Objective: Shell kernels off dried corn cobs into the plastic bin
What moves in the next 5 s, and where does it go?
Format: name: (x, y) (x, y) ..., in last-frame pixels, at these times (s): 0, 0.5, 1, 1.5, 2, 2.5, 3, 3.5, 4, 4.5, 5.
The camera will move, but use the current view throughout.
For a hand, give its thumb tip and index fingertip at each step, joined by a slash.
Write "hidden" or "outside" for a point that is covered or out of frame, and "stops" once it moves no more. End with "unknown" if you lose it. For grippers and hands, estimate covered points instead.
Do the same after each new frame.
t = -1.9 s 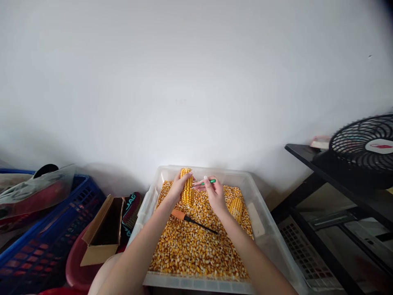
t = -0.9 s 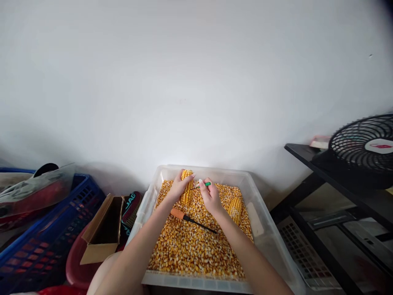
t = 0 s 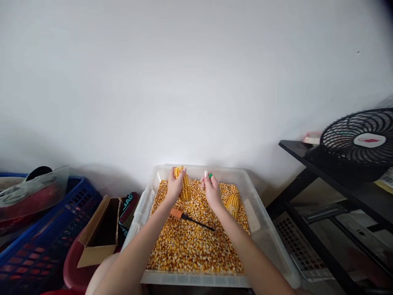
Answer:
dried yellow corn cob: (183, 184) (185, 185) (183, 185) (182, 187) (182, 187) (182, 188) (182, 188) (189, 192) (184, 188) stops
small green-handled screwdriver: (204, 179) (204, 178) (203, 177) (197, 181) (197, 183) (195, 184) (194, 185) (202, 183) (199, 183) (203, 181) (199, 184)
left hand: (185, 169)/(183, 171) (186, 171)/(184, 174) (180, 169)/(185, 172) (181, 170)/(186, 175) (181, 170)/(187, 175) (184, 172)/(187, 176) (187, 173)/(186, 175) (197, 179)/(194, 179) (182, 169)/(187, 174) (183, 170)/(188, 176) (192, 176)/(191, 174)
right hand: (205, 175)/(203, 183) (191, 184)/(189, 191) (204, 174)/(200, 179) (199, 181)/(195, 181) (199, 182)/(195, 183) (195, 186)/(193, 188) (192, 187)/(191, 191) (203, 176)/(201, 184) (204, 174)/(200, 183) (207, 177)/(201, 181) (203, 175)/(199, 183)

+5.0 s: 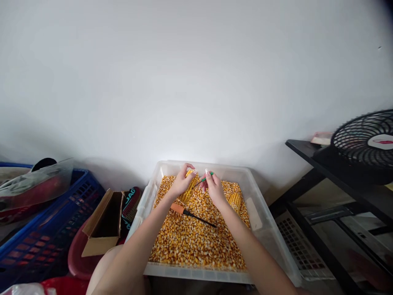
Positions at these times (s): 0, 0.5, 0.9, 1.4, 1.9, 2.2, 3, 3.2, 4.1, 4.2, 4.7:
dried yellow corn cob: (189, 185) (186, 184) (185, 184) (183, 183) stops
small green-handled screwdriver: (203, 180) (206, 177) (203, 180) (199, 183) (196, 187) stops
left hand: (196, 173)/(195, 170) (187, 166)/(188, 168) (188, 167)/(189, 169) (180, 164)/(188, 171) stops
right hand: (207, 172)/(203, 179) (212, 171)/(206, 177) (208, 172)/(203, 179) (201, 181)/(197, 184) (197, 186)/(193, 187) (197, 186)/(192, 188) (193, 189)/(189, 189) stops

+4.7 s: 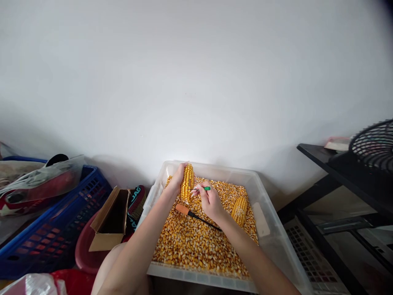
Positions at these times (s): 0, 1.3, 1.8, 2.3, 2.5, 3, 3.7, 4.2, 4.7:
small green-handled screwdriver: (201, 189) (209, 181) (204, 187) (205, 185) (205, 186) (209, 181) (200, 185) stops
left hand: (187, 163)/(194, 171) (187, 162)/(190, 167) (185, 162)/(191, 169) (195, 167)/(195, 173) (202, 172)/(199, 175) (188, 163)/(194, 170) (185, 163)/(194, 168) stops
right hand: (200, 188)/(196, 191) (213, 176)/(208, 181) (205, 186)/(199, 188) (207, 179)/(203, 186) (206, 179)/(203, 187) (214, 176)/(208, 181) (193, 186)/(189, 187) (194, 184)/(190, 181) (195, 185)/(192, 178)

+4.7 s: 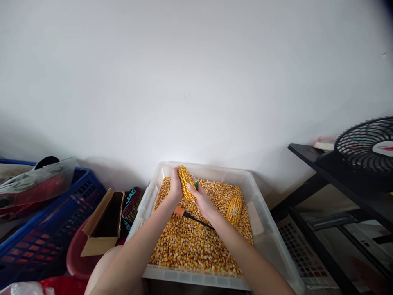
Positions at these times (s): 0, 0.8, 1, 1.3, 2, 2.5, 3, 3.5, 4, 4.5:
small green-handled screwdriver: (196, 186) (196, 185) (206, 178) (209, 179) (201, 183) (202, 183) (202, 185) (197, 187) (202, 186) (198, 188)
left hand: (179, 165)/(187, 172) (181, 166)/(186, 170) (177, 163)/(182, 167) (181, 164)/(188, 169) (191, 168)/(190, 174) (193, 168)/(193, 174) (182, 164)/(189, 172) stops
right hand: (189, 186)/(186, 179) (189, 184)/(186, 180) (205, 175)/(197, 180) (213, 173)/(202, 176) (200, 180)/(199, 183) (204, 177)/(203, 180) (204, 182)/(202, 184) (195, 189)/(193, 191) (203, 188)/(201, 187) (200, 189)/(199, 188)

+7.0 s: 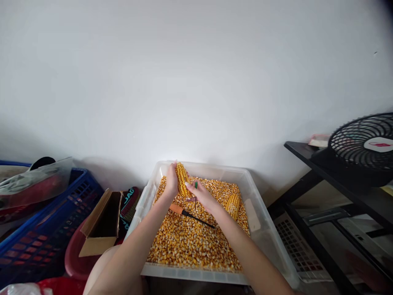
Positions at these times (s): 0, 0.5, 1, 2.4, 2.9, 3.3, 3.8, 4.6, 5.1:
dried yellow corn cob: (182, 180) (184, 181) (180, 179) (176, 168) stops
small green-handled screwdriver: (196, 189) (196, 187) (199, 186) (196, 177) (193, 181) (191, 181) (187, 188) (190, 185) (189, 185)
right hand: (187, 185)/(191, 188) (188, 185)/(190, 190) (189, 182)/(194, 186) (198, 180)/(193, 180) (196, 182)/(190, 183) (192, 183)/(189, 182) (189, 189)/(190, 194) (190, 187)/(192, 192) (191, 186)/(194, 191)

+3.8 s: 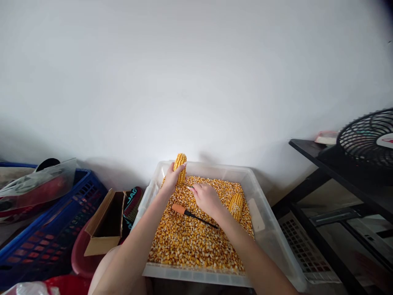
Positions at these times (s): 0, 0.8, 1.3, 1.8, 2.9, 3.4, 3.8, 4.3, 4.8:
dried yellow corn cob: (180, 170) (177, 169) (178, 169) (178, 169) hidden (188, 172) (187, 172) (182, 172) (182, 172)
small green-handled screwdriver: (189, 188) (192, 185) (190, 185) (190, 186) (200, 179) stops
right hand: (191, 189)/(192, 193) (192, 187)/(194, 191) (193, 186)/(196, 191) (192, 188)/(195, 192) (193, 181)/(192, 188) (191, 182)/(193, 183) (192, 182)/(193, 182) (193, 181)/(192, 185) (189, 183)/(192, 186)

